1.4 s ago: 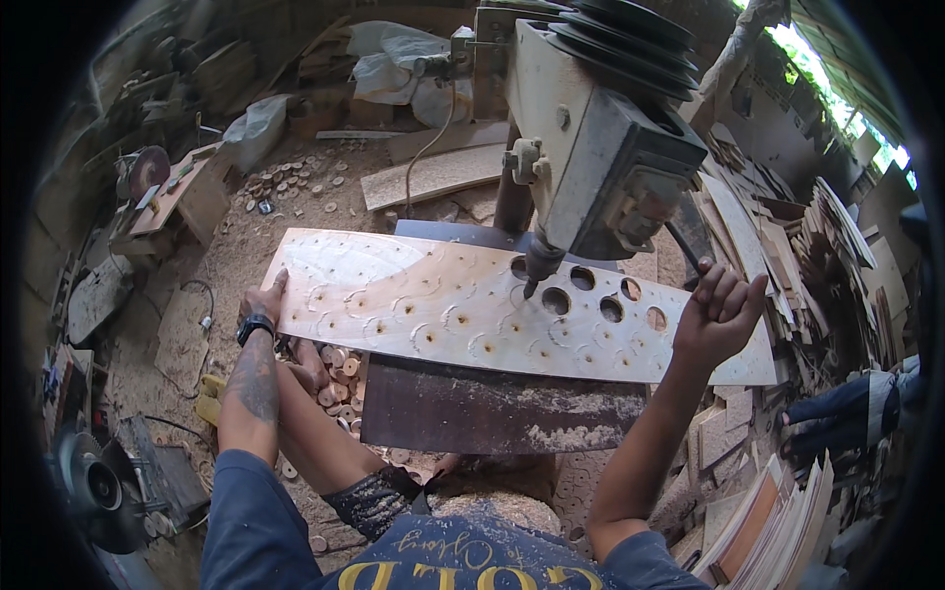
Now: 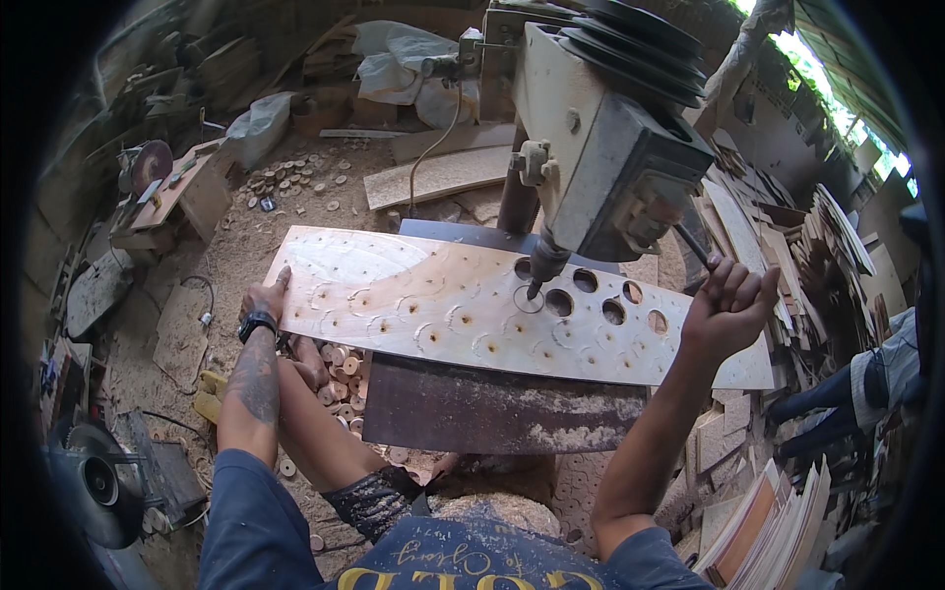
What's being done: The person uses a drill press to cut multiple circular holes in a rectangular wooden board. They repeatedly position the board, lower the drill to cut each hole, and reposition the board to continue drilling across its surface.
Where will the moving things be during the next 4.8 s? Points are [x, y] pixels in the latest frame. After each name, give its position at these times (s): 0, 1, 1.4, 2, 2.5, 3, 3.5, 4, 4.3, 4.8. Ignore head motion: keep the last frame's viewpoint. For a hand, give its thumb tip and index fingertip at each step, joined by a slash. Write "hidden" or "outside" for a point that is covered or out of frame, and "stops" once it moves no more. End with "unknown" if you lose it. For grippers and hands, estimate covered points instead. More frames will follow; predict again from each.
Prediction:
long wooden board with circular holes: [515, 310] [459, 324] [496, 342] [483, 350] stops
drill press feed lever: [692, 246] hidden hidden hidden [713, 173] [684, 227] [678, 238] stops
left hand: [290, 268]/[263, 292] [241, 304]/[229, 312] [259, 331]/[241, 330] [244, 350]/[227, 354] [244, 359]/[225, 370] [246, 354]/[230, 377] stops
right hand: [778, 269]/[746, 309] [694, 29]/[696, 46] [698, 36]/[704, 49] [709, 29]/[722, 34] [794, 124]/[774, 163] [781, 249]/[746, 284] [766, 277]/[730, 308] [757, 290]/[719, 321] [755, 291]/[719, 321] [768, 280]/[732, 309]

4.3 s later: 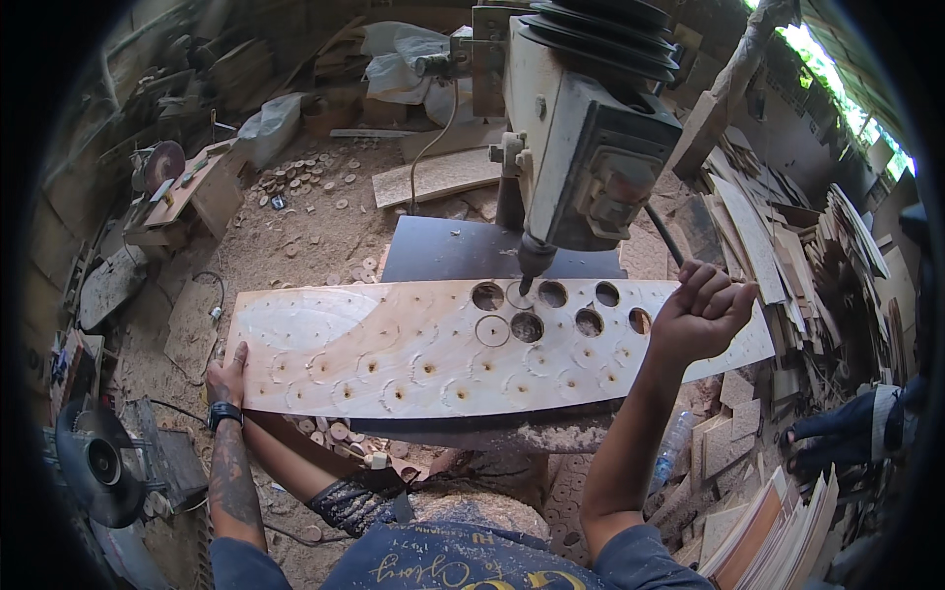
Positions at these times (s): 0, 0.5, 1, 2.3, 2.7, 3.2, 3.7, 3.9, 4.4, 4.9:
long wooden board with circular holes: [481, 347] [483, 346] [485, 345] [450, 327] stops
drill press feed lever: [664, 236] [670, 232] [704, 145] [690, 103] [698, 184] [670, 228] [666, 238] [664, 239] [671, 235] [703, 134]
left hand: [243, 343]/[231, 370] [246, 343]/[232, 368] [248, 343]/[235, 366] [227, 337]/[216, 363] [227, 346]/[217, 372] [223, 345]/[211, 372] [223, 347]/[210, 375] [222, 347]/[210, 376] [224, 347]/[210, 374] [227, 348]/[215, 368]
right hand: [755, 286]/[716, 319] [769, 274]/[729, 305] [762, 78]/[759, 117] [703, 17]/[706, 39] [792, 148]/[771, 186] [766, 267]/[726, 295] [754, 289]/[714, 310] [752, 293]/[710, 314] [773, 281]/[728, 296] [749, 51]/[742, 81]

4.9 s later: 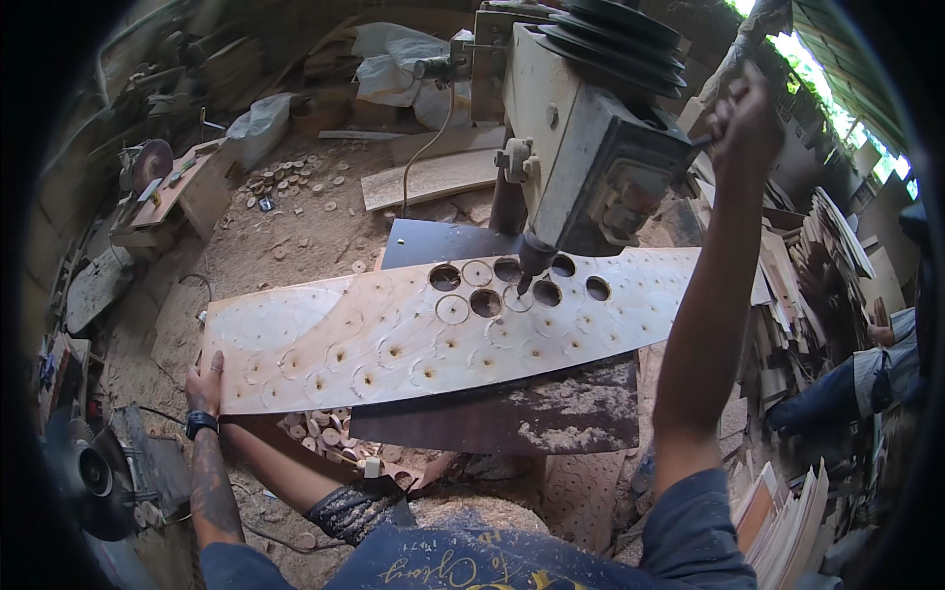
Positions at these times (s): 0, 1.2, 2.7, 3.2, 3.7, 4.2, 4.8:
long wooden board with circular holes: [444, 329] [421, 381] [422, 381] [423, 379] [426, 379] [424, 379] [375, 366]
drill press feed lever: [701, 143] [697, 128] [665, 243] [664, 245] [665, 241] [684, 221] hidden
left hand: [219, 352]/[206, 373] [198, 414]/[192, 429] [197, 416]/[194, 445] [198, 416]/[192, 446] [198, 415]/[193, 442] [197, 412]/[192, 437] [175, 370]/[169, 391]
right hand: [750, 66]/[741, 94] [735, 51]/[732, 80] [754, 290]/[712, 309] [751, 300]/[709, 312] [759, 292]/[716, 307] [788, 230]/[752, 261] [685, 34]/[676, 34]

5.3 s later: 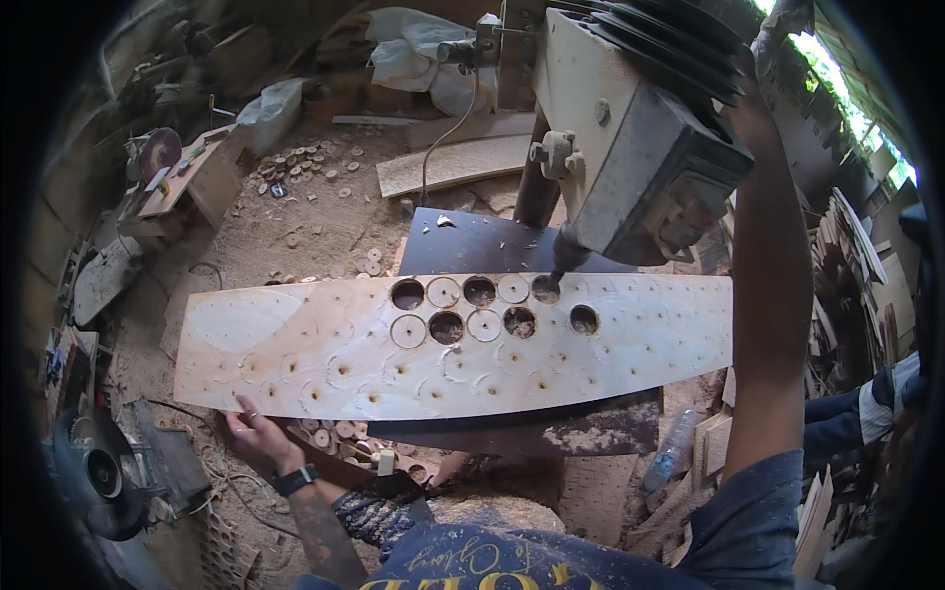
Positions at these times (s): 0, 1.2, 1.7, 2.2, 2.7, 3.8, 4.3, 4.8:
long wooden board with circular holes: [399, 348] [397, 305] [396, 306] [398, 303] [398, 301] [382, 319] stops
drill press feed lever: hidden [741, 240] [719, 265] [712, 274] [718, 265] hidden hidden [746, 211]
left hand: [242, 395]/[236, 396] [294, 313]/[248, 329] [450, 381]/[442, 353] [458, 380]/[443, 351] [460, 378]/[442, 351] [461, 410]/[447, 370] [530, 409]/[519, 361] [528, 408]/[513, 367]
right hand: [720, 80]/[728, 48] [832, 226]/[808, 266] [800, 309]/[763, 330] [783, 329]/[745, 347] [802, 312]/[763, 337] [728, 38]/[730, 56] [742, 35]/[742, 54] [824, 209]/[800, 240]

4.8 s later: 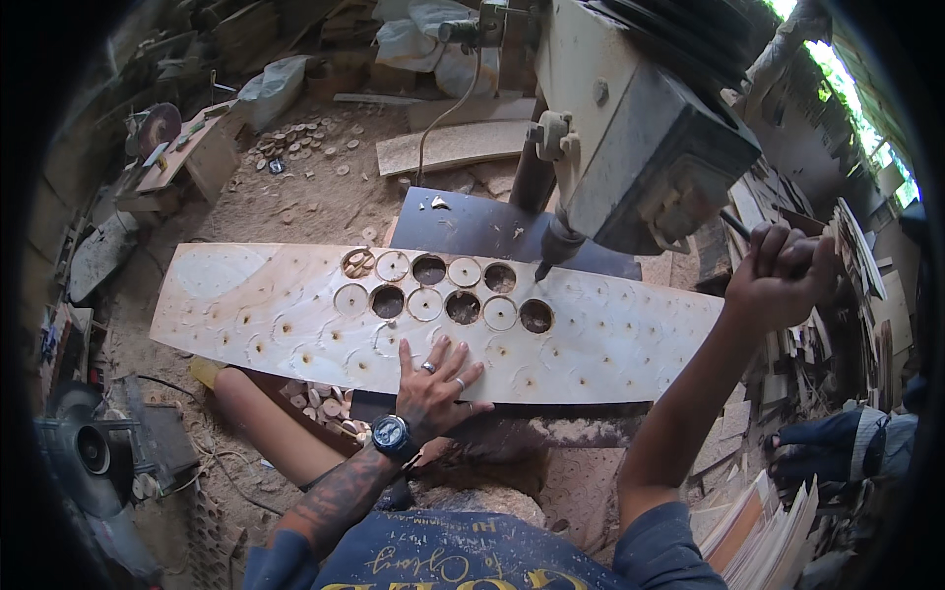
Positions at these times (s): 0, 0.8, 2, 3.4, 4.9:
long wooden board with circular holes: [343, 314] [340, 315] [334, 310] [210, 286] [191, 293]
drill press feed lever: [737, 227] [702, 257] [742, 122] hidden hidden
left hand: [488, 410]/[475, 367] [486, 409]/[470, 367] [453, 392]/[435, 359] [168, 295]/[175, 297] [152, 301]/[171, 298]
right hand: [829, 236]/[797, 268] [777, 317]/[736, 332] [789, 54]/[784, 80] [759, 33]/[758, 53] [728, 50]/[723, 46]

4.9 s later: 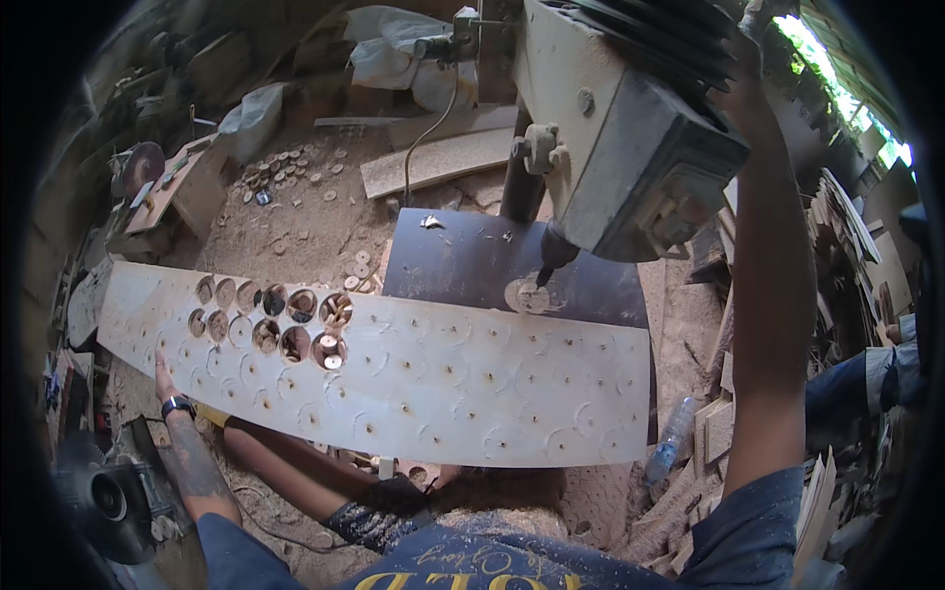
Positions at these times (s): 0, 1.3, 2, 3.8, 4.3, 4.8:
long wooden board with circular holes: [196, 336] [296, 328] [378, 302] [521, 278] stops
drill press feed lever: hidden hidden hidden hidden [736, 122] [718, 233]
left hand: [158, 347]/[177, 343] [245, 351]/[267, 340] [260, 331]/[284, 322] [274, 289]/[234, 279] [287, 277]/[264, 278] [294, 269]/[260, 279]
right hand: [712, 35]/[707, 32] [707, 3]/[697, 6] [706, 1]/[693, 8] [718, 0]/[710, 14] [776, 42]/[775, 78] [810, 256]/[776, 289]

